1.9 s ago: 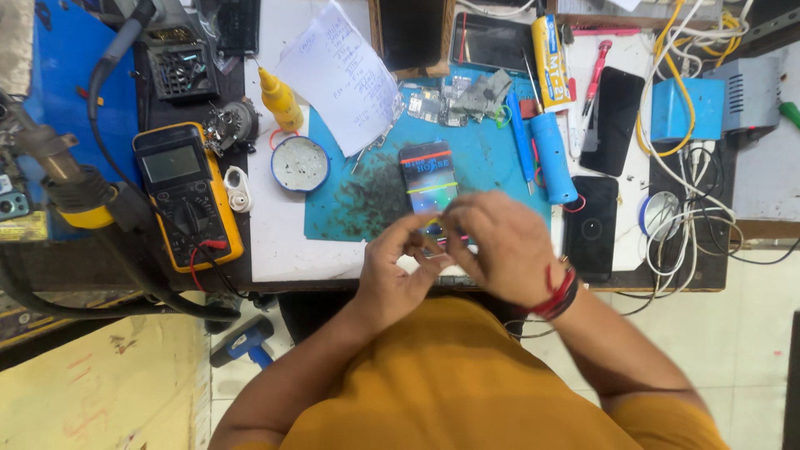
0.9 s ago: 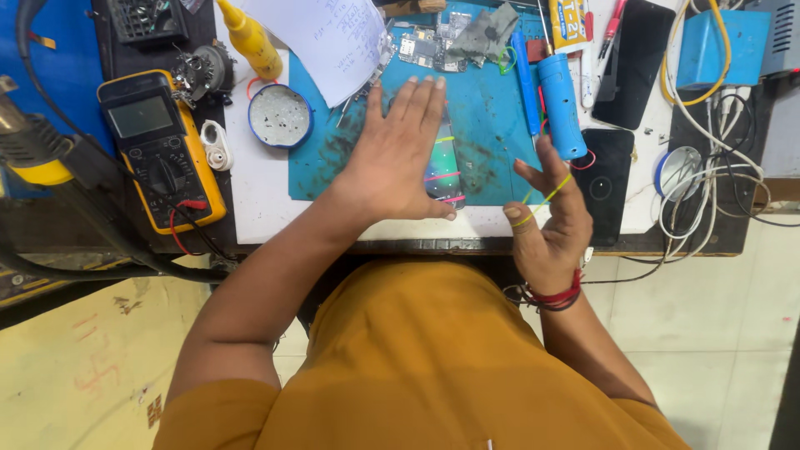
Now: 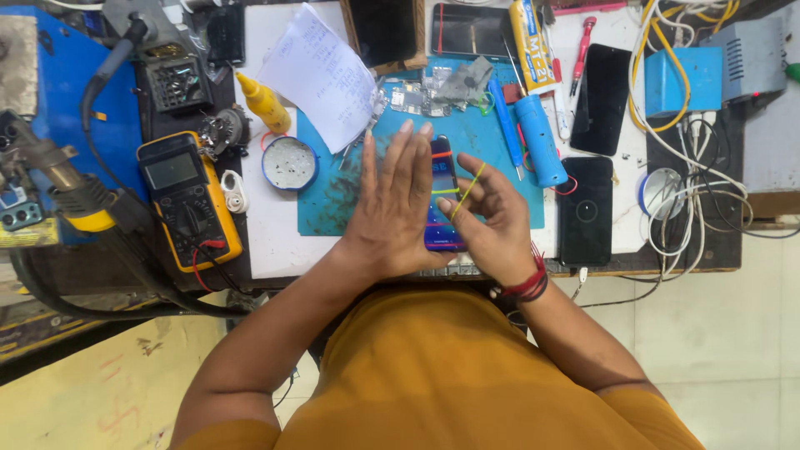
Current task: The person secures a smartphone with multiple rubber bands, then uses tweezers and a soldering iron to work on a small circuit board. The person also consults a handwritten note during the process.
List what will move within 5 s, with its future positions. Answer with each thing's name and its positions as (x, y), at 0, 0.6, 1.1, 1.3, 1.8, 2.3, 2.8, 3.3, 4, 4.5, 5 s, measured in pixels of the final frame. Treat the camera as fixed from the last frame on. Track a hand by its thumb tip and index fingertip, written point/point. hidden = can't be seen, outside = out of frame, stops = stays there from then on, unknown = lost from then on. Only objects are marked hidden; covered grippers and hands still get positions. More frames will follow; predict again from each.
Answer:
smartphone with white back: (436, 194) (446, 212) (448, 215) (450, 215) (444, 129) (461, 156) (454, 239) (457, 197) (463, 211) (455, 213) (427, 196)
yellow rubber band: (468, 191) (452, 160) (453, 190) (456, 193) (523, 232) (494, 188) (459, 246) (482, 194) (485, 206) (460, 232) (411, 203)
left hand: (462, 258)/(423, 140) (464, 261)/(447, 184) (463, 244)/(448, 194) (463, 247)/(454, 195) (484, 188)/(390, 55) (502, 244)/(418, 60) (466, 286)/(470, 182) (447, 211)/(450, 182) (441, 222)/(448, 200) (429, 229)/(429, 214) (404, 165)/(406, 147)
right hand: (445, 207)/(461, 161) (450, 223)/(445, 141) (451, 216)/(447, 183) (452, 217)/(444, 182) (574, 315)/(550, 327) (542, 262)/(528, 175) (464, 203)/(462, 191) (466, 212)/(466, 186) (475, 221)/(478, 192) (505, 200)/(503, 179) (502, 171)/(503, 156)

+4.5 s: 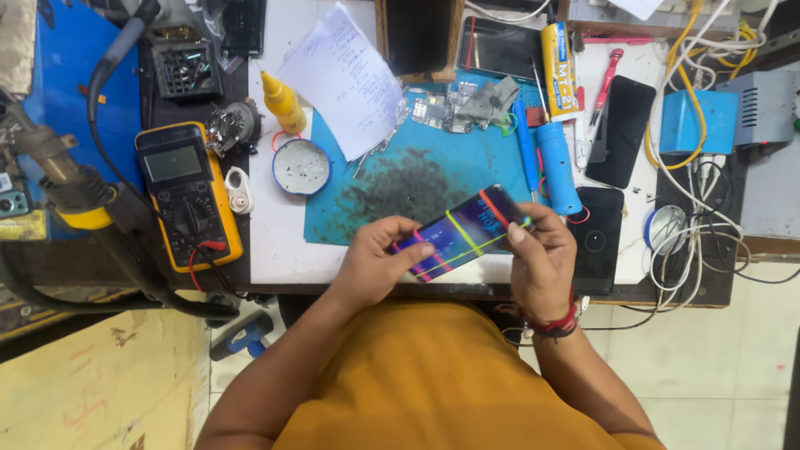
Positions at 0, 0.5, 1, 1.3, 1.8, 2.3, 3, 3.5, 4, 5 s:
smartphone with white back: (460, 234) (431, 212) (435, 211) (434, 208) (434, 208) (434, 208) (441, 211) (482, 237) (509, 144) (481, 238)
yellow rubber band: (465, 254) (416, 220) (421, 206) (420, 205) (420, 205) (420, 205) hidden hidden hidden hidden
pink rubber band: hidden hidden hidden hidden hidden (455, 293) (510, 244) (483, 223) (584, 229) (491, 243)
left hand: (433, 247)/(433, 232) (411, 180)/(414, 161) (427, 228)/(422, 206) (441, 260)/(443, 249) (450, 269)/(451, 253) (413, 255)/(421, 249) (440, 271)/(440, 148) (474, 294)/(499, 178) (545, 185)/(467, 68) (475, 315)/(511, 195)
right hand: (512, 225)/(511, 204) (509, 194)/(511, 179) (531, 166)/(536, 155) (533, 165)/(530, 150) (527, 172)/(525, 165) (502, 343)/(490, 345) (471, 259)/(526, 196) (473, 256)/(471, 176) (669, 355)/(654, 293) (497, 224)/(487, 220)

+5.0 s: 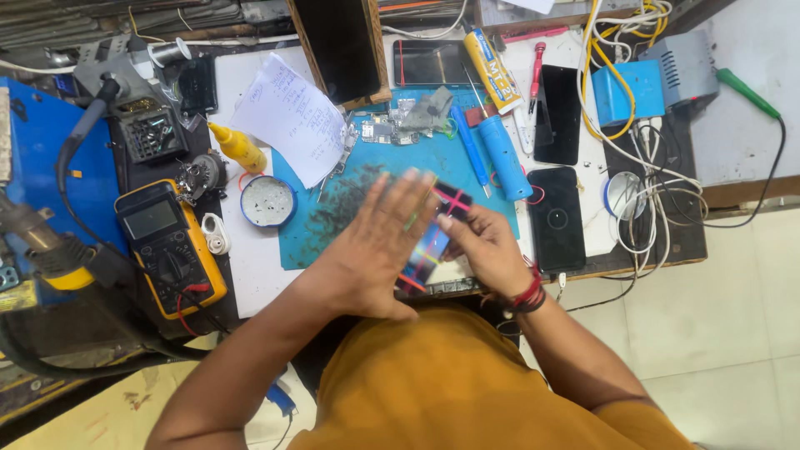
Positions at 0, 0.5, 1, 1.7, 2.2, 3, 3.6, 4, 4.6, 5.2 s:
smartphone with white back: (428, 238) (396, 224) (386, 227) (386, 227) (386, 227) (393, 226) (403, 232) (409, 239) (418, 229) (424, 227)
yellow rubber band: hidden (407, 206) (383, 214) (383, 214) (383, 214) (416, 209) (416, 225) (432, 230) (430, 221) (428, 210)
pink rubber band: (436, 240) (410, 230) (389, 237) (389, 237) (389, 237) (407, 237) (403, 245) hidden hidden (426, 247)
pink rubber band: hidden hidden hidden (414, 252) (472, 223) (474, 220) (447, 229) (450, 235) (452, 215) (463, 218)
left hand: (428, 311)/(430, 192) (396, 252)/(389, 189) (422, 295)/(419, 275) (402, 261)/(400, 259) (401, 271)/(395, 256) (408, 255)/(396, 196) (392, 256)/(397, 204) (394, 255)/(400, 214) (411, 273)/(390, 198) (411, 259)/(403, 183)
right hand: (445, 222)/(438, 220) (485, 194)/(486, 180) (486, 187)/(489, 174) (433, 251)/(420, 244) (439, 243)/(452, 195) (441, 237)/(474, 181) (433, 231)/(431, 214) (426, 254)/(432, 233) (431, 279)/(418, 250) (423, 265)/(447, 171)

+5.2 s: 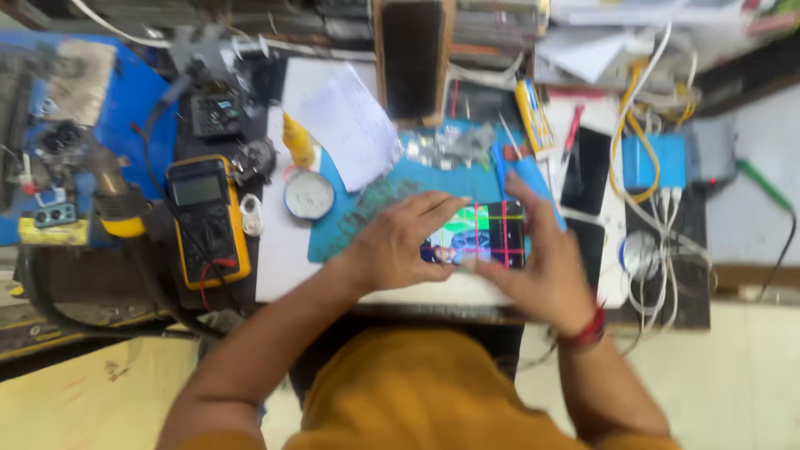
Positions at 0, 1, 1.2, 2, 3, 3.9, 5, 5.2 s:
smartphone with white back: (469, 234) (445, 185) (449, 210) (451, 198) (451, 245) (468, 261) (451, 213) (450, 215)
yellow rubber band: (475, 219) (435, 175) (436, 178) (440, 186) (462, 241) (473, 251) (442, 201) (442, 202)
pink rubber band: (475, 250) (455, 195) (456, 198) (459, 207) (454, 252) (471, 270) (461, 221) (460, 222)
pink rubber band: (505, 233) (495, 201) (490, 195) (474, 177) hidden (501, 279) (479, 192) (478, 193)
left hand: (450, 263)/(460, 188) (456, 234)/(432, 171) (445, 241)/(443, 187) (457, 237)/(425, 186) (438, 262)/(462, 214) (444, 281)/(470, 227) (452, 251)/(432, 195) (451, 254)/(432, 197)
right hand: (464, 269)/(499, 186) (487, 216)/(508, 167) (447, 243)/(480, 179) (460, 235)/(473, 228) (483, 241)/(478, 230) (496, 247)/(494, 241) (475, 232)/(483, 213) (478, 231)/(485, 212)

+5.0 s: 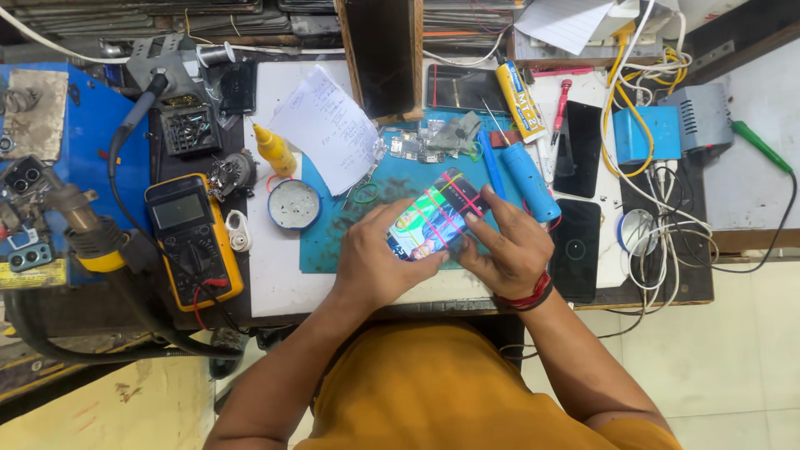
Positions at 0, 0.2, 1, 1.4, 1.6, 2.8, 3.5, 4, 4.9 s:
smartphone with white back: (436, 217) (436, 219) (438, 220) (435, 228) (442, 254) (427, 218) (424, 236) (435, 226) (432, 236)
yellow rubber band: (426, 206) (427, 207) (429, 210) (431, 215) (448, 241) (420, 206) (434, 230) (443, 247) (430, 255)
pink rubber band: (445, 226) (445, 228) (446, 229) (443, 238) (446, 268) (435, 223) (434, 219) (434, 217) (435, 226)
pink rubber band: (462, 194) (462, 195) (464, 198) (465, 213) (480, 253) (456, 194) (457, 192) (482, 196) (485, 257)
left hand: (441, 256)/(416, 202) (441, 259)/(416, 203) (443, 262)/(429, 223) (433, 269)/(419, 208) (426, 282)/(431, 221) (432, 256)/(414, 211) (416, 241)/(440, 238) (374, 218)/(423, 223) (390, 232)/(405, 236)
right hand: (462, 234)/(468, 215) (465, 233)/(471, 214) (463, 229)/(470, 212) (476, 235)/(488, 196) (493, 213)/(458, 213) (458, 227)/(460, 206) (468, 221)/(482, 177) (483, 206)/(476, 195) (488, 200)/(477, 207)

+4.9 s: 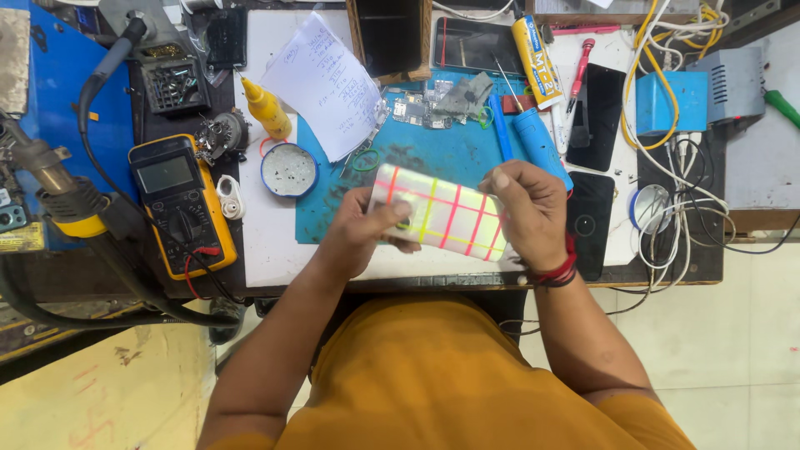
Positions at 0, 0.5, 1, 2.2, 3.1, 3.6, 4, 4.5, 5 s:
smartphone with white back: (440, 214) (425, 195) (426, 200) (423, 202) (420, 203) (432, 225) (433, 227) (430, 224) (428, 248)
yellow rubber band: (438, 234) (403, 204) (408, 209) (405, 210) (405, 215) (413, 231) (415, 233) (412, 230) (410, 247)
pink rubber band: (444, 202) (436, 190) (441, 194) (438, 197) (435, 197) (447, 224) (448, 225) (445, 223) (443, 249)
pink rubber band: (495, 238) (448, 251) (450, 258) (444, 259) (440, 261) (446, 280) (446, 284) (445, 279) (424, 303)
left hand: (395, 208)/(411, 212) (379, 161)/(431, 139) (364, 166)/(439, 146) (366, 169)/(433, 153) (395, 176)/(437, 148) (439, 200)/(456, 175) (441, 202)/(463, 182) (437, 203)/(455, 180) (442, 229)/(462, 212)
right hand: (502, 177)/(489, 184) (497, 209)/(479, 213) (501, 204)/(480, 220) (483, 213)/(469, 202) (460, 205)/(464, 192) (459, 211)/(471, 207) (461, 215)/(474, 212) (463, 213)/(476, 209) (477, 204)/(469, 184)

